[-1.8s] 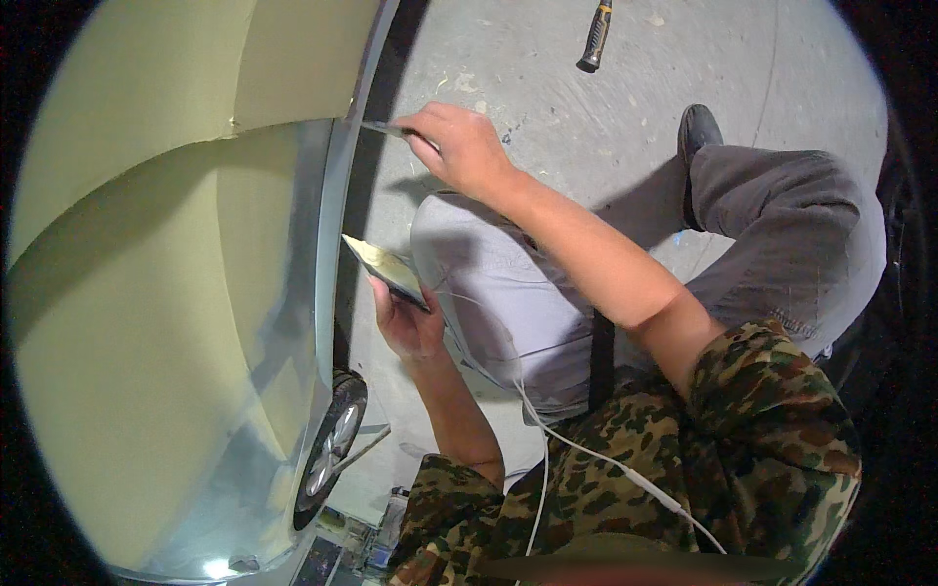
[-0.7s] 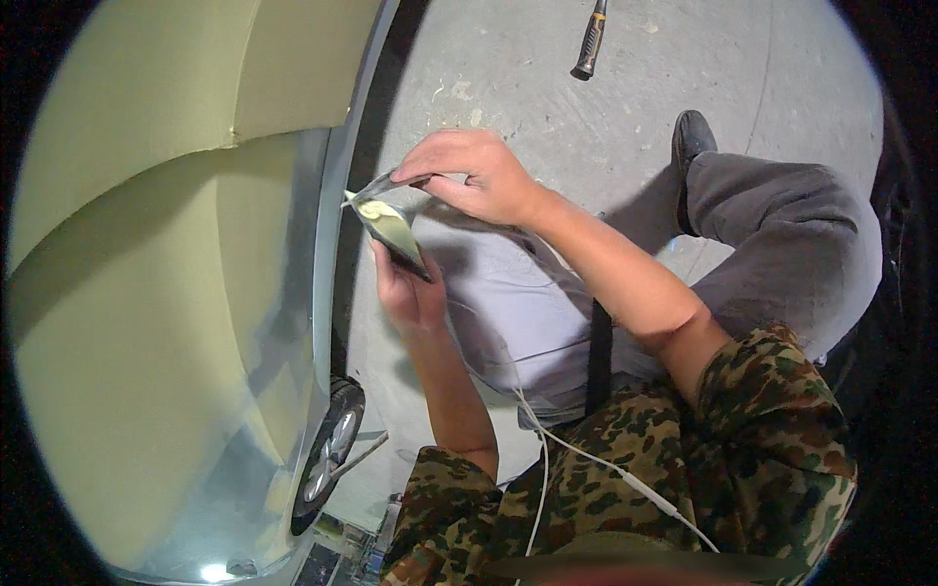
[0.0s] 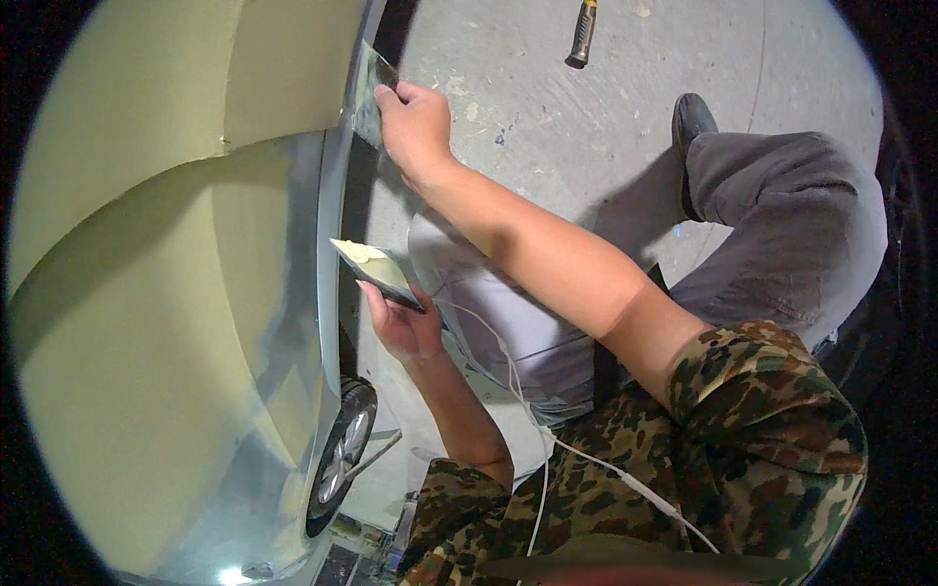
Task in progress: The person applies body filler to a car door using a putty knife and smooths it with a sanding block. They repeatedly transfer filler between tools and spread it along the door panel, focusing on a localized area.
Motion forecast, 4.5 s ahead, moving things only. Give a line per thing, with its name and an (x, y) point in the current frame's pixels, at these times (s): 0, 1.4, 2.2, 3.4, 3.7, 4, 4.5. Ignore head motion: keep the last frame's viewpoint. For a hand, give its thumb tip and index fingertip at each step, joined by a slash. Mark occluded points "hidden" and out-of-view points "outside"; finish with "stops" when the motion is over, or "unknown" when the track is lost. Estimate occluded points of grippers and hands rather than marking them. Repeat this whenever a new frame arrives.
metal putty spreader blade: (374, 94) (405, 113) (364, 2) (391, 97) (559, 42) outside outside
metal blade loaded with yellow filler: (380, 274) (405, 223) (389, 247) (415, 136) (403, 163) (397, 227) (413, 267)
left hand: (358, 288)/(365, 260) (375, 244)/(390, 207) (355, 268)/(368, 230) (361, 167)/(383, 118) (364, 191)/(381, 147) (364, 251)/(380, 215) (383, 291)/(389, 255)
right hand: (381, 91)/(377, 109) (432, 113)/(421, 120) (364, 1)/outside (449, 117)/(371, 76) (544, 40)/(506, 11) outside (276, 17)/(239, 46)

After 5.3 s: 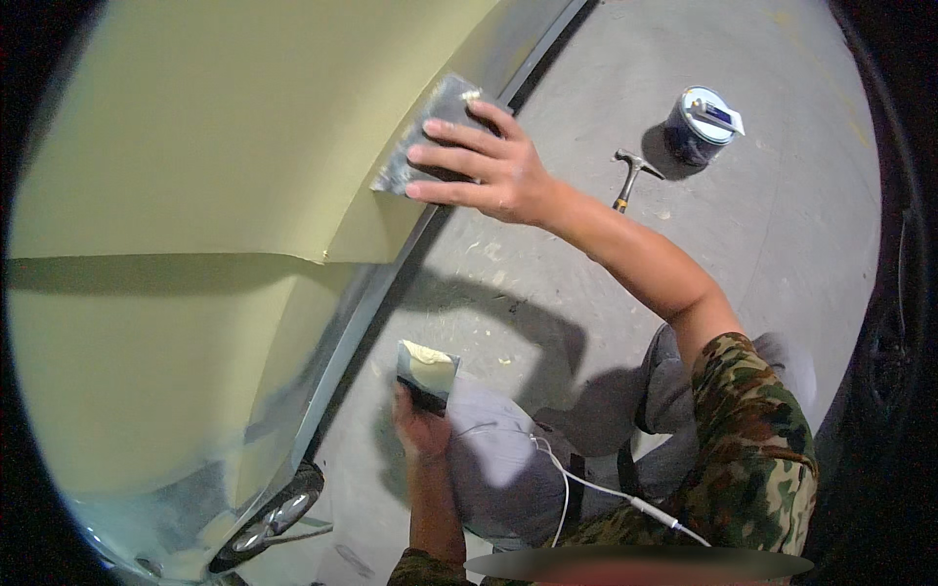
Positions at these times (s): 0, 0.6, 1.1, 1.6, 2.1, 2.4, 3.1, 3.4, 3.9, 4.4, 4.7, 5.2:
metal putty spreader blade: (441, 141) (534, 311) (465, 282) (187, 224) (337, 252) (392, 287) (652, 380) hidden hidden hidden hidden hidden
metal blade loaded with yellow filler: (427, 375) (455, 297) (429, 356) (428, 366) (431, 374) (430, 369) (336, 465) hidden hidden hidden hidden hidden
silver car door with yellow filler: (249, 103) (249, 103) (249, 103) (249, 103) (249, 103) (249, 103) (249, 103) (249, 103) (249, 103) (249, 103) (249, 103) (117, 92)
left hand: (395, 390)/(411, 361) (404, 309)/(431, 278) (390, 366)/(407, 338) (392, 381)/(405, 353) (393, 386)/(408, 363) (395, 380)/(412, 355) (264, 466)/(303, 418) unknown
right hand: (445, 190)/(413, 197) (527, 318)/(490, 288) (481, 284)/(472, 253) (181, 215)/(196, 179) (347, 249)/(354, 233) (407, 288)/(403, 277) (716, 322)/(673, 272) unknown

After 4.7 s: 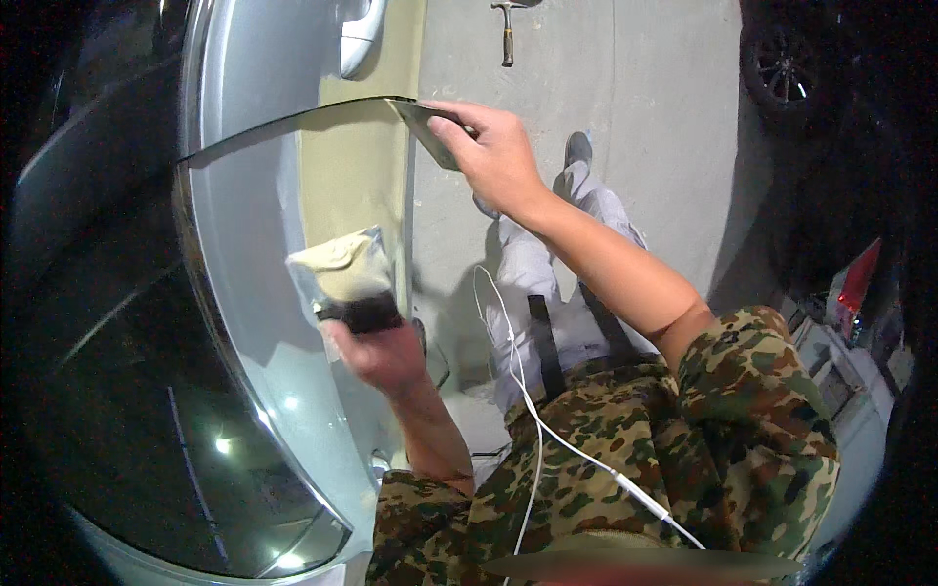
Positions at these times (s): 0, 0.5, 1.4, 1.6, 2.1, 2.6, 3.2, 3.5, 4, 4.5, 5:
metal putty spreader blade: (432, 133) (467, 151) (442, 124) (447, 126) (413, 123) (438, 113) (392, 136) (465, 128) (459, 117) (462, 111) (472, 117)
metal blade loaded with yellow filler: (349, 280) (220, 214) (254, 242) (253, 246) (273, 239) (265, 241) (266, 243) (257, 253) (218, 287) (229, 270) (216, 274)
silver car door with yellow filler: (293, 44) (277, 66) (305, 63) (302, 56) (317, 43) (320, 33) (331, 33) (327, 29) (324, 28) (355, 20) (346, 18)
left hand: (322, 336)/(321, 279) (195, 256)/(200, 209) (209, 268)/(221, 220) (207, 270)/(222, 223) (219, 244)/(240, 197) (215, 241)/(239, 193) (219, 233)/(259, 198) (212, 249)/(257, 197) (191, 265)/(233, 216) (206, 268)/(220, 228) (205, 271)/(210, 218)
right hand: (437, 125)/(426, 110) (474, 136)/(460, 126) (451, 135)/(443, 114) (453, 133)/(443, 114) (418, 150)/(412, 118) (452, 129)/(441, 104) (412, 182)/(405, 144) (464, 155)/(452, 121) (436, 153)/(432, 125) (437, 142)/(431, 122) (455, 150)/(443, 129)

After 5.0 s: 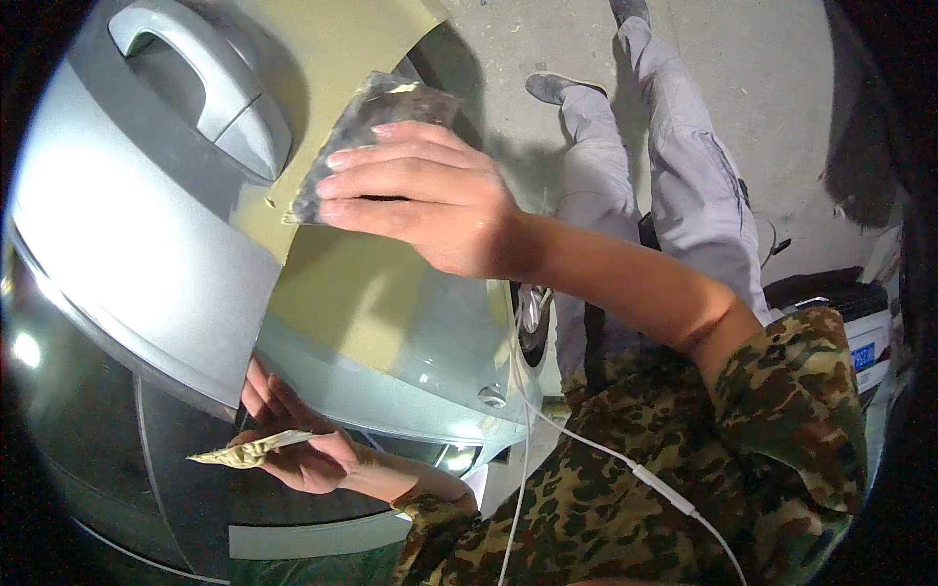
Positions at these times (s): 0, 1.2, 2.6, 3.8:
metal putty spreader blade: (369, 149) (368, 120) (346, 77) (351, 93)
metal blade loaded with yellow filler: (258, 448) (258, 462) (265, 481) (273, 477)
left hand: (251, 451)/(229, 415) (254, 454)/(234, 453) (264, 476)/(242, 461) (282, 465)/(245, 470)
right hand: (371, 220)/(333, 216) (370, 183)/(333, 191) (372, 144)/(331, 152) (370, 160)/(330, 172)

